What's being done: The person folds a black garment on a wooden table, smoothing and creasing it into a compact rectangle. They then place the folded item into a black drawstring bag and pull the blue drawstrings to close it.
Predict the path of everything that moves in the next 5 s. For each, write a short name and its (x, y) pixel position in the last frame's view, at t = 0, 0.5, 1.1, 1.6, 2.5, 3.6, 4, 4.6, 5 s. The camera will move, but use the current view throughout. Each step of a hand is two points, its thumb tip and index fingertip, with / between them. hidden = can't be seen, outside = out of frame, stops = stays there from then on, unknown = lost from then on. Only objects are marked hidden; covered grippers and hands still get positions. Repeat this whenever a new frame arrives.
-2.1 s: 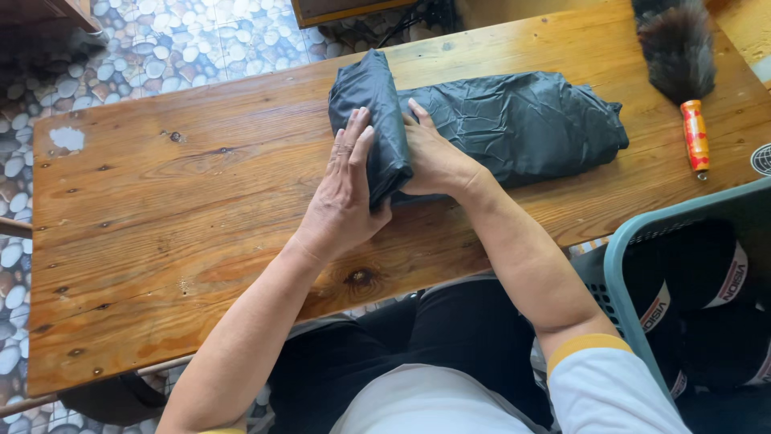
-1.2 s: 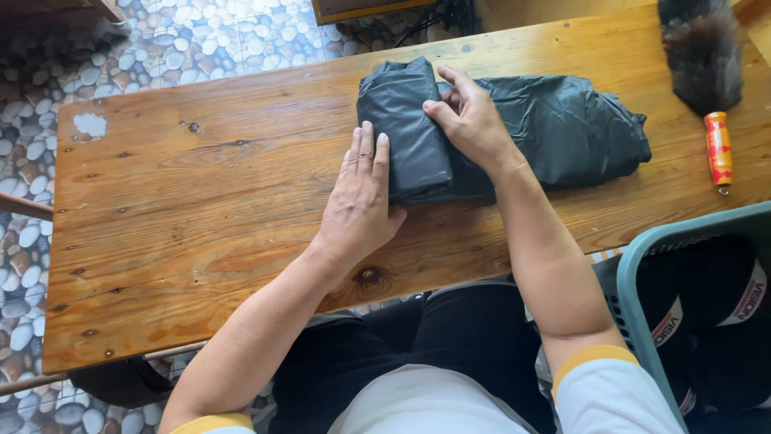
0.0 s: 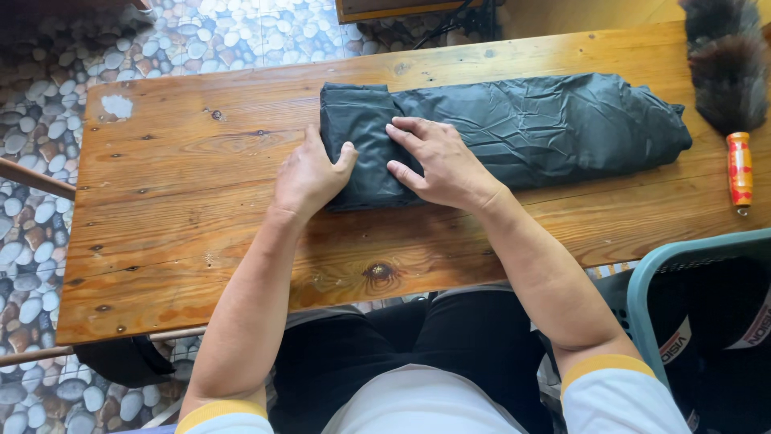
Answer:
black nylon garment: (504, 136) (500, 136) (502, 136) (510, 133) (461, 143) (464, 141) (464, 138) (487, 125) (417, 129)
left hand: (351, 145)/(323, 139) (326, 99)/(332, 130) (378, 119)/(369, 110) (428, 157)/(410, 126) (410, 160)/(397, 125) (409, 156)/(396, 126) (412, 155)/(403, 120) (423, 167)/(410, 130) (424, 170)/(399, 146)
right hand: (389, 167)/(384, 130) (388, 169)/(382, 132) (388, 171)/(384, 137) (440, 97)/(434, 88) (637, 101)/(657, 86) (563, 157)/(567, 162) (531, 141)/(539, 147) (522, 145)/(556, 131) (495, 181)/(487, 124)

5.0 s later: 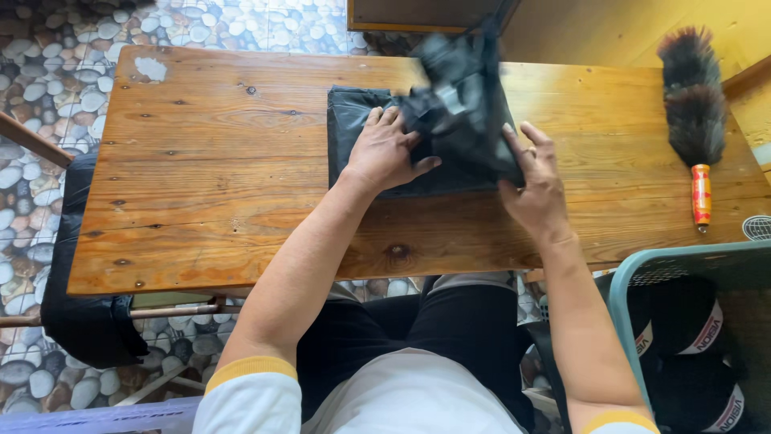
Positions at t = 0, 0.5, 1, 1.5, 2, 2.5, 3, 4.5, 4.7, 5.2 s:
black nylon garment: (440, 127) (422, 134) (424, 140) (419, 139) (418, 133) (420, 129) (414, 135) stops
left hand: (441, 164)/(418, 142) (426, 152)/(412, 126) (412, 205)/(392, 144) (382, 184)/(384, 131) (358, 152)/(352, 106) (366, 152)/(358, 104) (388, 186)/(397, 131) (394, 180)/(390, 124) (390, 185)/(391, 128) (387, 180)/(386, 123)
right hand: (504, 180)/(506, 127) (455, 185)/(444, 134) (447, 186)/(435, 136) (438, 184)/(421, 129) (432, 185)/(409, 142) (424, 186)/(389, 147) (441, 187)/(455, 122) (482, 175)/(479, 139) (490, 175)/(510, 126) (492, 176)/(480, 141)

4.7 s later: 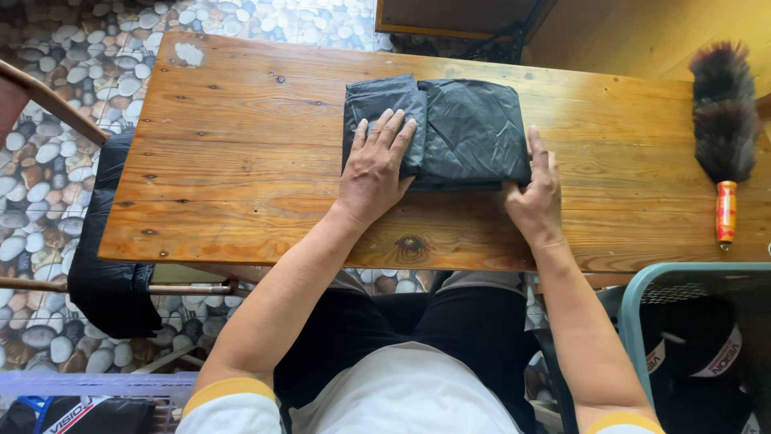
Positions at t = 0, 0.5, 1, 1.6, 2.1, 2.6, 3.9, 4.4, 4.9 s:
left hand: (407, 179)/(414, 122) (405, 174)/(409, 117) (404, 181)/(417, 133) (402, 185)/(418, 138) (403, 173)/(419, 139) (400, 183)/(415, 132) (400, 168)/(407, 115) (401, 179)/(416, 127) (431, 181)/(417, 140)
right hand: (508, 176)/(531, 128) (510, 177)/(500, 141) (502, 192)/(500, 140) (431, 140)/(437, 111) (431, 143)/(435, 114) (427, 136)/(423, 108) (413, 135)/(422, 102) (429, 129)/(433, 91) (418, 128)/(419, 107)

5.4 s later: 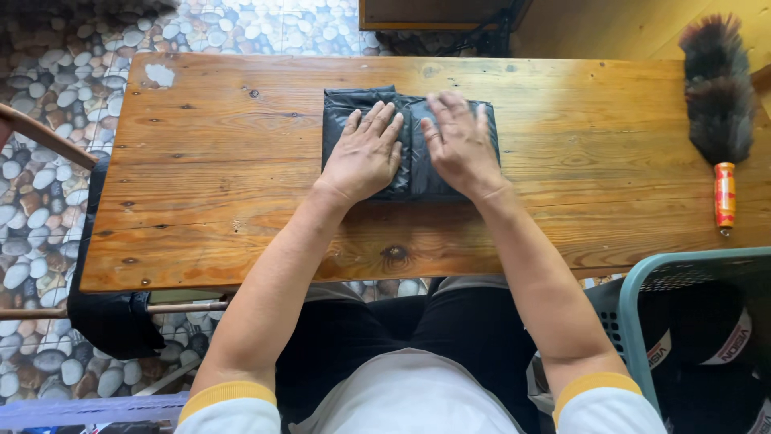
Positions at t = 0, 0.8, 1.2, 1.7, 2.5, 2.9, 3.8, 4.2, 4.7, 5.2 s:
right hand: (420, 122)/(426, 96) (432, 136)/(438, 110) (450, 125)/(462, 100) (478, 146)/(506, 136) (505, 150)/(499, 146) (507, 199)/(508, 163) (520, 187)/(504, 157) (502, 174)/(507, 163) (491, 165)/(512, 141) (431, 166)/(441, 133)

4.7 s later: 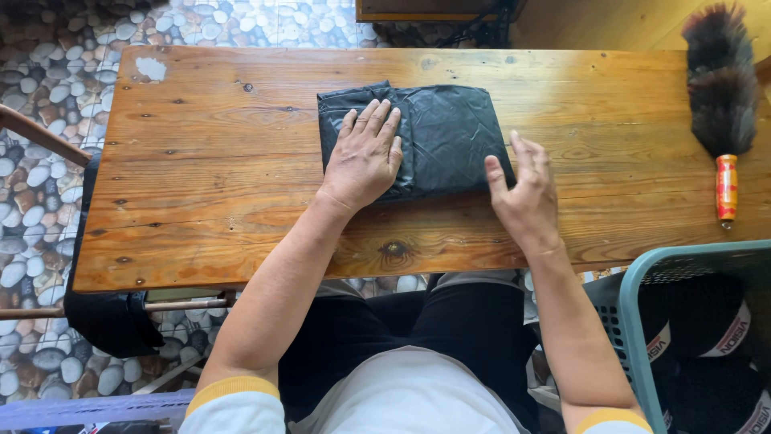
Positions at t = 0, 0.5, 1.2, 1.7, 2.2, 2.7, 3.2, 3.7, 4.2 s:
right hand: (489, 159)/(511, 135) (428, 160)/(439, 127) (411, 137)/(411, 108) (415, 141)/(411, 115) (413, 141)/(409, 114) (443, 117)/(453, 92) (485, 123)/(506, 125) (474, 121)/(486, 133) (500, 113)/(504, 116)

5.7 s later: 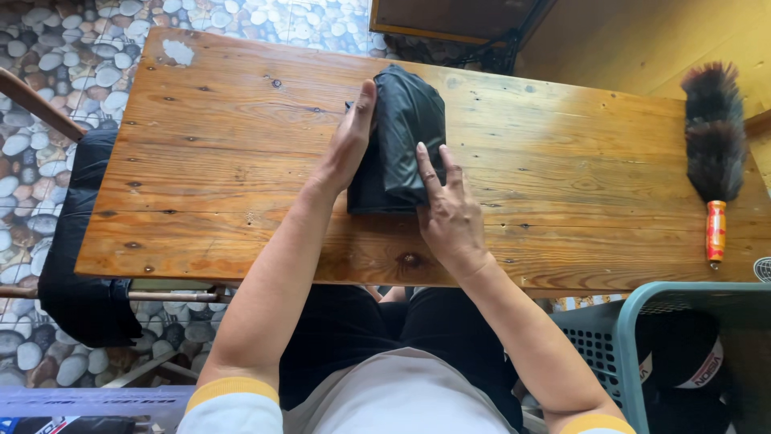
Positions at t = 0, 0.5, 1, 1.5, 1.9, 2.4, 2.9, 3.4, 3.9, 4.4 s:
black nylon garment: (399, 142) (393, 148) (415, 133) (443, 127) (426, 160) (414, 182) (417, 180) stops
left hand: (371, 85)/(383, 77) (387, 120)/(335, 110) (398, 120)/(355, 71) (409, 108)/(400, 118) (430, 131)/(400, 145) (436, 143)/(406, 149) (424, 146)/(398, 120) (422, 155)/(392, 133) (421, 155)/(393, 136) (414, 115)/(392, 142)
right hand: (424, 203)/(420, 146) (427, 205)/(405, 155) (447, 135)/(455, 122) (442, 142)/(464, 125) (443, 142)/(466, 92) (414, 129)/(432, 136) (413, 124)/(427, 138) (412, 127)/(424, 139) (414, 129)/(421, 137) (423, 127)/(424, 133)

